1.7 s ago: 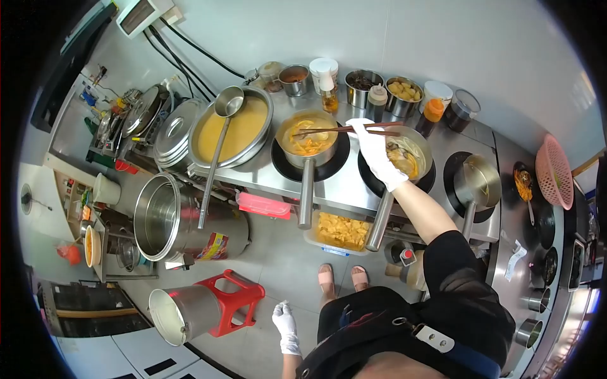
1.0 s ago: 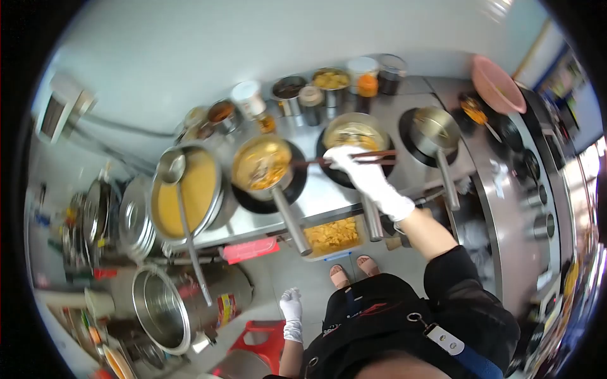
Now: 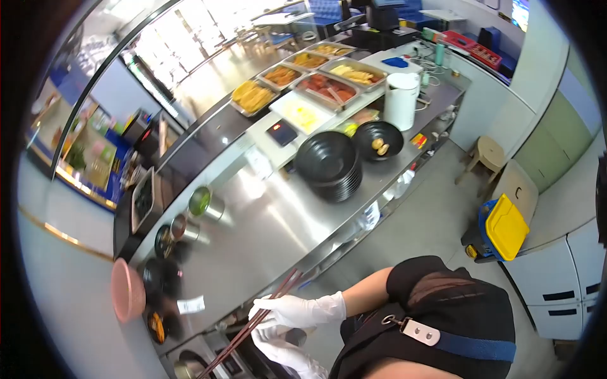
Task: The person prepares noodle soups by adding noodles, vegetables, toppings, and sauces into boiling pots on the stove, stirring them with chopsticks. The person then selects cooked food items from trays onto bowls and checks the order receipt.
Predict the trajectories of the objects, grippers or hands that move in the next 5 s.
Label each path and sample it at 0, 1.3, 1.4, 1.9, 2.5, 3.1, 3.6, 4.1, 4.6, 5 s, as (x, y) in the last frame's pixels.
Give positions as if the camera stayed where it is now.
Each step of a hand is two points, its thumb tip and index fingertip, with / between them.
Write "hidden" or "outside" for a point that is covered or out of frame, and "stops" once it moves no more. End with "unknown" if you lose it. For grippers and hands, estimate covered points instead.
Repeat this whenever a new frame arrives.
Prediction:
long brown wooden chopsticks: (251, 325) (350, 79) (356, 76) (366, 64) (366, 65) (366, 75) (404, 174) outside outside outside
small black ladle: hidden (349, 49) (346, 51) (350, 43) (352, 47) (354, 37) (330, 59) (241, 301) outside outside
round brown braised egg: hidden hidden hidden (350, 45) (347, 48) (348, 34) (323, 62) (240, 324) outside outside
left hand: (261, 341)/(257, 325) (353, 79)/(355, 82) (359, 76)/(361, 79) (369, 65)/(371, 67) (368, 65)/(370, 68) (367, 75)/(369, 77) (395, 176)/(394, 176) outside/(416, 377) outside outside
right hand: (257, 304)/(255, 312) (365, 49)/(362, 43) (362, 51)/(359, 44) (366, 40)/(361, 39) (366, 39)/(362, 41) (364, 28)/(365, 32) (350, 41)/(354, 42) (245, 275)/(253, 279) outside outside

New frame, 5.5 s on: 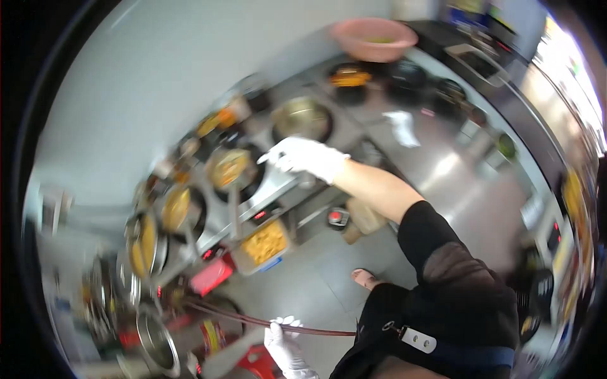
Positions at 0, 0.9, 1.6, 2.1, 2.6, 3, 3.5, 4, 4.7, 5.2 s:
long brown wooden chopsticks: (266, 323) (535, 337) hidden hidden hidden hidden (570, 293) (402, 321) (164, 202) (165, 194)
small black ladle: (256, 163) hidden hidden (585, 291) (585, 291) (585, 291) hidden hidden hidden hidden
yellow ridged tofu piece: (569, 306) (569, 306) (569, 306) (569, 306) (568, 306) (578, 305) (481, 347) (259, 374) (165, 289) (153, 229)
thin bamboo skewer: hidden hidden hidden hidden (566, 321) (572, 322) (474, 377) outside (177, 304) (157, 245)
left hand: (275, 323)/(282, 321) (535, 336)/(533, 336) unknown

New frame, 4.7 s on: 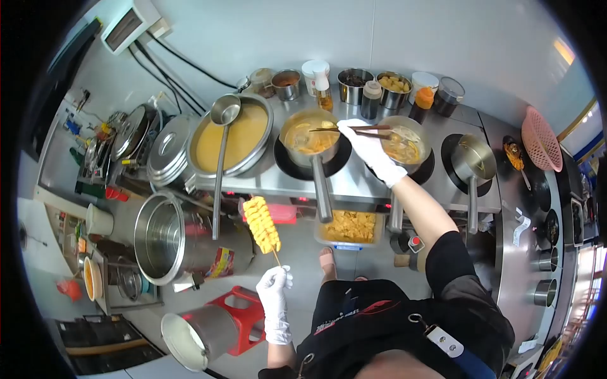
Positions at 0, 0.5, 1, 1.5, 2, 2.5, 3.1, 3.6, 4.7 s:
long brown wooden chopsticks: (349, 130) (354, 121) (367, 111) (360, 117) (352, 123) (347, 123) (361, 123) (383, 119) hidden
yellow ridged tofu piece: (262, 225) (284, 143) (304, 140) (307, 148) (309, 150) (312, 147) (320, 134) stops
thin bamboo skewer: (277, 258) (277, 159) (295, 138) hidden hidden hidden (279, 135) (266, 125) outside
left hand: (281, 270)/(285, 269) (277, 169)/(281, 171) (294, 143)/(295, 146) (297, 143)/(296, 145) (296, 143)/(295, 145) (294, 142)/(293, 143) (263, 132)/(260, 135) (244, 132)/(244, 133) outside
right hand: (343, 129)/(342, 127) (347, 121)/(346, 121) (357, 109)/(355, 109) (351, 115)/(348, 116) (341, 123)/(337, 122) (336, 122)/(335, 122) (355, 123)/(352, 124) (388, 116)/(382, 114) (316, 278)/(292, 274)

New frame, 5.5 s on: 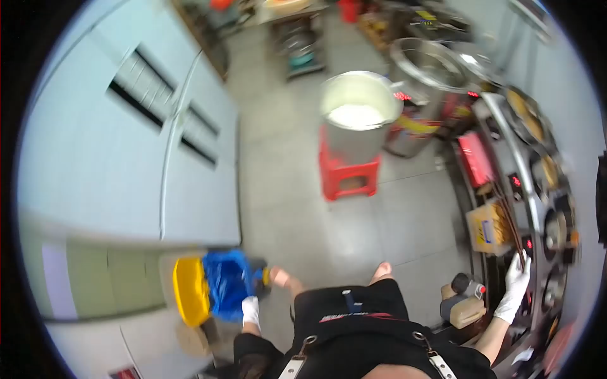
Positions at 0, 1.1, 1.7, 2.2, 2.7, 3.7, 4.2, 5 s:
long brown wooden chopsticks: (512, 227) (591, 267) (578, 261) (579, 250) (579, 258) (580, 255) (576, 196) (575, 192)
left hand: (257, 299)/(256, 301) (537, 186)/(536, 186) (555, 247)/(552, 245) (553, 242)/(551, 242) (555, 240)/(550, 240) (536, 217)/(531, 221) (550, 193)/(547, 197) (547, 194)/(545, 195)

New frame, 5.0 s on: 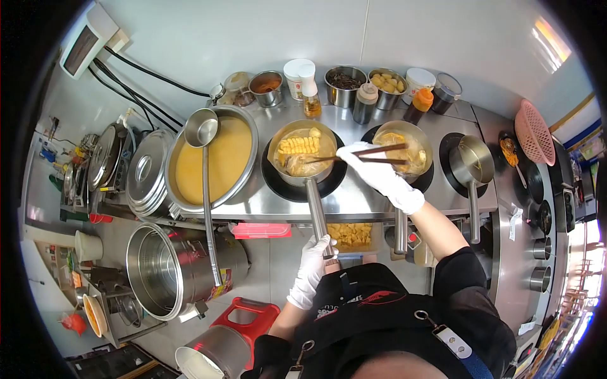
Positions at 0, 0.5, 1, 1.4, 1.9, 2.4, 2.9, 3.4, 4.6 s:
long brown wooden chopsticks: (356, 155) (349, 172) (354, 181) (366, 173) (373, 188) (405, 197) (492, 173) (457, 153) (464, 161)
yellow ridged tofu piece: (299, 146) (294, 150) (305, 150) stops
left hand: (327, 237)/(328, 236) (326, 237)/(327, 236) (326, 236)/(328, 235) (314, 239)/(316, 239) (308, 237)/(316, 237) (317, 262)/(324, 262) (352, 245)/(358, 243) (357, 256)/(361, 254) (351, 255)/(356, 254)
right hand: (345, 156)/(343, 154) (339, 173)/(335, 168) (347, 181)/(344, 175) (356, 175)/(351, 169) (362, 187)/(358, 180) (397, 198)/(392, 190) (485, 168)/(481, 164) (450, 150)/(446, 149) (459, 159)/(456, 157)

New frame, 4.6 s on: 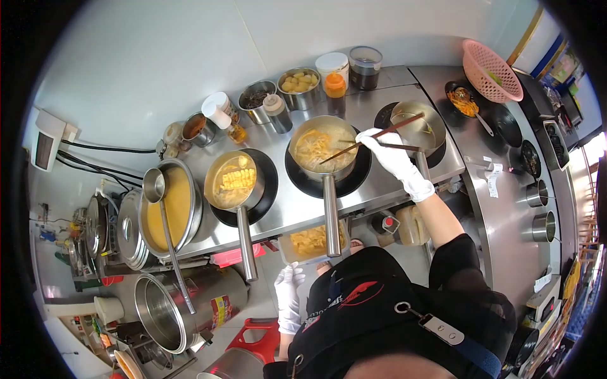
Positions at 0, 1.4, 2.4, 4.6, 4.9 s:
long brown wooden chopsticks: (373, 140) (372, 131) (372, 147) (376, 211) (330, 168)
left hand: (289, 267)/(296, 264) (292, 264)/(300, 261) (294, 262)/(301, 261) (286, 348)/(292, 348) outside
right hand: (364, 140)/(361, 139) (372, 127)/(367, 128) (383, 138)/(378, 139) (365, 209)/(358, 198) (390, 198)/(378, 180)

